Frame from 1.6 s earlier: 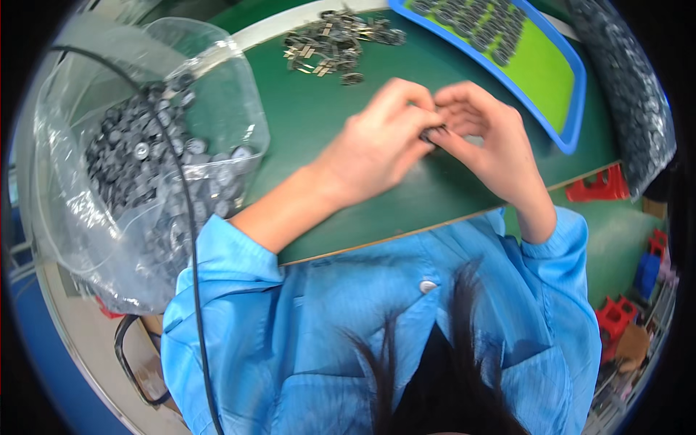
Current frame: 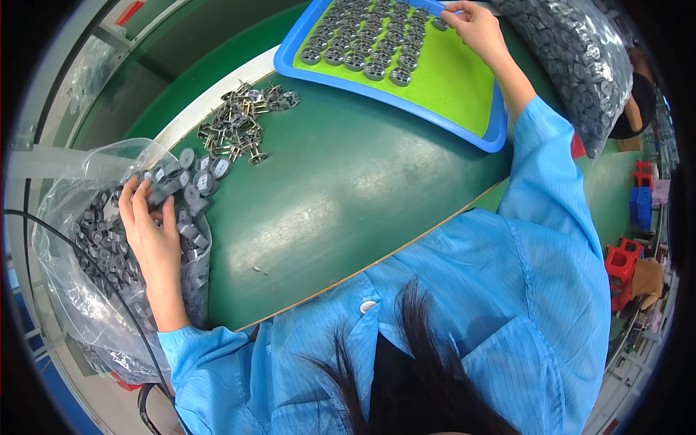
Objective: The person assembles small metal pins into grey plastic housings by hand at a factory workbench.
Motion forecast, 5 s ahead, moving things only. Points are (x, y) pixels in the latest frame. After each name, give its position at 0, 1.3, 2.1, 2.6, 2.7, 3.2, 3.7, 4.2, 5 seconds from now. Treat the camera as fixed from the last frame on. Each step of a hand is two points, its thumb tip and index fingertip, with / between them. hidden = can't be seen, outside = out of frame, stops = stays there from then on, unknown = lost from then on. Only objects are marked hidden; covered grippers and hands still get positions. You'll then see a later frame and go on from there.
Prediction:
grey plastic housing: hidden (244, 198) (326, 160) (339, 166) (342, 168) (364, 135) (438, 29) (434, 29) hidden
grey plastic housing: hidden (225, 214) (297, 164) (310, 163) (313, 167) (311, 168) (343, 183) (360, 201) (304, 159)
metal pin insert: hidden (358, 141) (335, 160) (340, 165) (342, 167) (365, 136) (438, 28) (434, 28) hidden
metal pin insert: hidden (326, 153) (326, 153) (326, 153) (326, 153) (326, 153) (326, 153) (326, 153) (338, 173)
left hand: (159, 199)/(151, 184) (238, 199)/(223, 196) (311, 161)/(323, 147) (322, 169)/(327, 150) (323, 167)/(327, 151) (310, 169)/(302, 147) (350, 204)/(353, 170) (359, 222)/(363, 187) (318, 174)/(304, 142)
right hand: (436, 14)/(439, 14) (364, 157)/(351, 126) (340, 152)/(329, 141) (343, 166)/(336, 148) (345, 168)/(340, 152) (384, 131)/(381, 111) (439, 29)/(446, 27) (423, 19)/(431, 15) (340, 164)/(344, 156)

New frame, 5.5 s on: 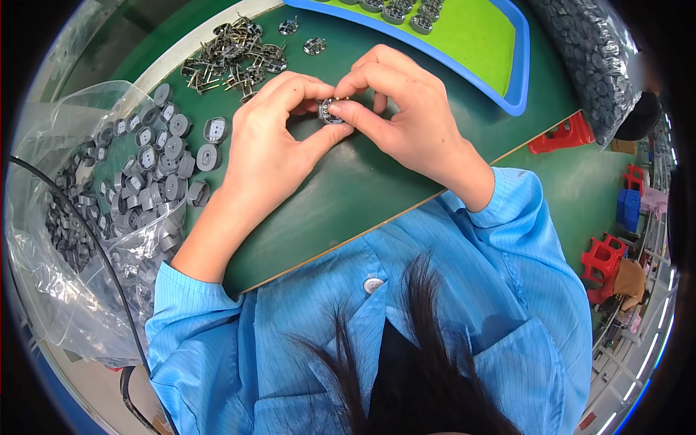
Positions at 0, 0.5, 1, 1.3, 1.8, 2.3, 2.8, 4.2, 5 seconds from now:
grey plastic housing: (332, 112) (358, 128) (462, 0) outside hidden hidden hidden hidden hidden
grey plastic housing: hidden hidden (246, 99) (266, 67) (298, 69) (340, 111) (342, 102) hidden hidden
grey plastic housing: hidden hidden (221, 116) (236, 85) (264, 78) (305, 101) (305, 98) (231, 58) (324, 105)
metal pin insert: (333, 111) (355, 132) outside outside hidden hidden hidden hidden hidden
metal pin insert: (314, 46) (314, 46) (314, 46) (314, 46) (316, 38) (338, 110) (342, 102) hidden hidden
metal pin insert: (288, 26) (288, 26) (288, 26) (288, 26) (288, 26) (288, 26) (288, 26) (288, 26) (324, 103)
left hand: (343, 127)/(331, 97) (300, 149)/(298, 96) (252, 117)/(234, 92) (269, 75)/(277, 60) (276, 72)/(284, 58) (320, 96)/(328, 88) (321, 100)/(329, 84) (239, 51)/(239, 37) (338, 118)/(318, 91)
right hand: (338, 103)/(343, 89) (362, 132)/(367, 113) (464, 0)/(467, 3) outside/(464, 1) (311, 46)/(331, 35) (348, 103)/(335, 95) (352, 104)/(343, 82) (309, 15)/(328, 9) (335, 90)/(339, 80)

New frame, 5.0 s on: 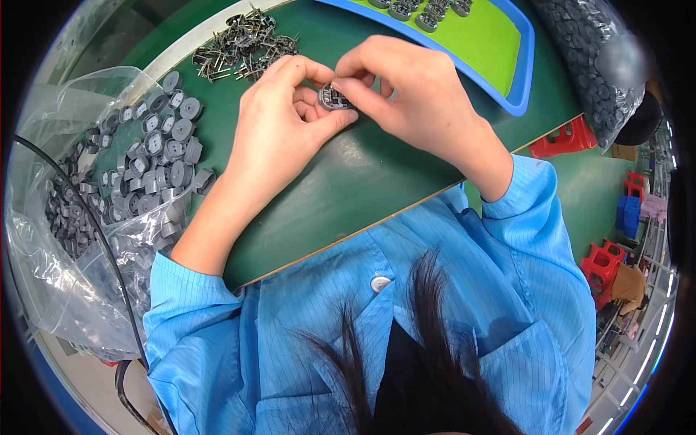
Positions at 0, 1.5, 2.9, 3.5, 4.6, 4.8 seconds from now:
grey plastic housing: (334, 98) (344, 105) (451, 15) hidden hidden hidden
grey plastic housing: hidden hidden (312, 75) (235, 38) (350, 95) (345, 91)
grey plastic housing: hidden hidden (290, 101) (223, 69) (318, 95) (315, 93)
metal pin insert: (334, 96) (344, 104) (451, 14) hidden hidden hidden
metal pin insert: hidden hidden hidden (300, 59) (352, 93) (347, 90)
left hand: (347, 111)/(328, 84) (353, 120)/(340, 91) (288, 78)/(307, 67) (217, 48)/(226, 39) (328, 92)/(338, 82) (326, 90)/(337, 81)
right hand: (346, 83)/(350, 74) (350, 109)/(351, 91) (451, 15)/(464, 22) (302, 49)/(311, 40) (358, 88)/(362, 80) (354, 91)/(358, 78)

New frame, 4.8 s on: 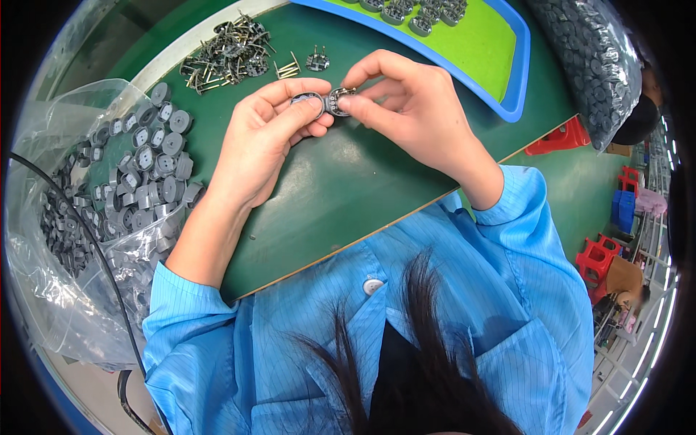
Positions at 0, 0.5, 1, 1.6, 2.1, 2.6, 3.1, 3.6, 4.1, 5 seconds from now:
grey plastic housing: (339, 102) (356, 131) (448, 27) (445, 26) hidden hidden hidden hidden hidden hidden
grey plastic housing: (308, 104) (320, 115) (303, 96) (291, 78) (337, 113) (343, 121) (343, 133) (445, 41) (444, 40) hidden
grey plastic housing: hidden hidden hidden hidden hidden hidden hidden (213, 75) (247, 41) (349, 113)
grey plastic housing: hidden hidden hidden hidden hidden hidden hidden (183, 99) (231, 77) (310, 118)
metal pin insert: (341, 101) (358, 142) (448, 25) (445, 24) hidden hidden hidden hidden hidden hidden
metal pin insert: (318, 61) (318, 61) (318, 61) (316, 67) (337, 113) (342, 121) (344, 137) (448, 40) hidden hidden
left hand: (319, 101)/(330, 89) (331, 117)/(328, 97) (315, 97)/(319, 77) (295, 78)/(293, 59) (347, 130)/(336, 99) (349, 137)/(345, 106) (176, 79)/(161, 58) (207, 95)/(201, 72) (219, 46)/(250, 48) (331, 107)/(334, 94)
right hand: (349, 101)/(352, 87) (377, 131)/(372, 113) (446, 28)/(465, 24) (330, 61)/(336, 52) (346, 108)/(349, 93) (348, 125)/(347, 109) (351, 140)/(351, 119) (444, 41)/(449, 41) (421, 26)/(436, 19) (358, 93)/(364, 77)

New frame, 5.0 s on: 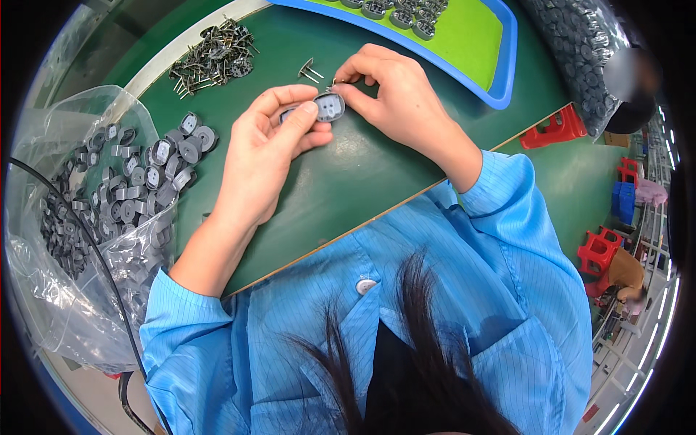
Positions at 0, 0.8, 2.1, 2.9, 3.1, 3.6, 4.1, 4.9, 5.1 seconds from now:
grey plastic housing: (327, 107) (332, 106) outside outside outside outside outside outside outside
grey plastic housing: (293, 115) (305, 114) (314, 118) (313, 130) (317, 128) (311, 133) stops
metal pin insert: (333, 87) (334, 105) hidden outside outside (473, 19) outside outside outside
left hand: (311, 103)/(316, 90) (311, 112)/(321, 96) (314, 126)/(316, 95) (332, 149)/(328, 110) (331, 149)/(329, 110) (324, 153)/(322, 113) (325, 158)/(325, 117) stops
right hand: (340, 88)/(346, 73) (338, 104)/(337, 89) outside (407, 24)/(408, 15) (471, 2)/outside (481, 19)/(487, 17) outside outside outside

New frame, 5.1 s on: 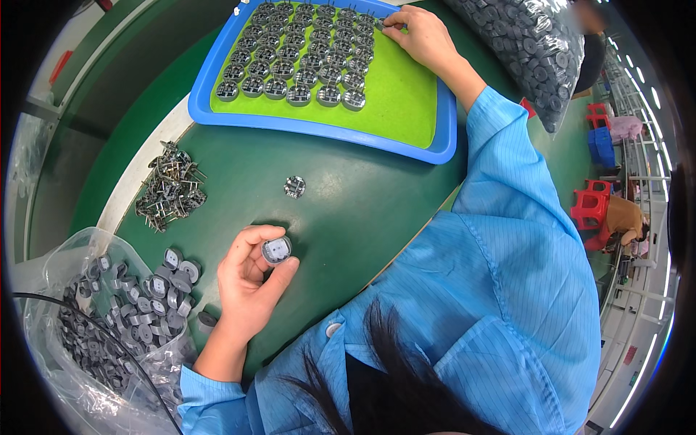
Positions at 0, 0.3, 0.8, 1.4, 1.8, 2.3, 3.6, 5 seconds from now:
grey plastic housing: (383, 24) (384, 25) (378, 33) (366, 51) (354, 70) hidden hidden hidden
grey plastic housing: (276, 250) (276, 251) (248, 221) (264, 227) (274, 238) (283, 243) hidden hidden
pair of grey plastic housings: hidden hidden hidden hidden hidden (190, 271) (279, 251) (268, 225)
metal pin insert: (294, 187) (294, 187) (294, 182) (263, 230) (272, 241) (284, 247) hidden hidden
pile of metal pin inserts: (171, 187) (171, 187) (171, 187) (171, 187) (171, 187) (171, 187) (168, 196) (209, 206)
left hand: (292, 265)/(281, 232) (291, 265)/(279, 232) (269, 234)/(253, 197) (282, 236)/(261, 211) (286, 242)/(267, 225) (196, 284)/(187, 247) (267, 246)/(289, 230) (267, 226)/(271, 209)
right hand: (388, 32)/(392, 27) (388, 31)/(390, 25) (298, 186)/(300, 166) (265, 231)/(270, 214) (276, 240)/(275, 222) (294, 238)/(287, 220) (153, 204)/(150, 175) (307, 196)/(302, 187)

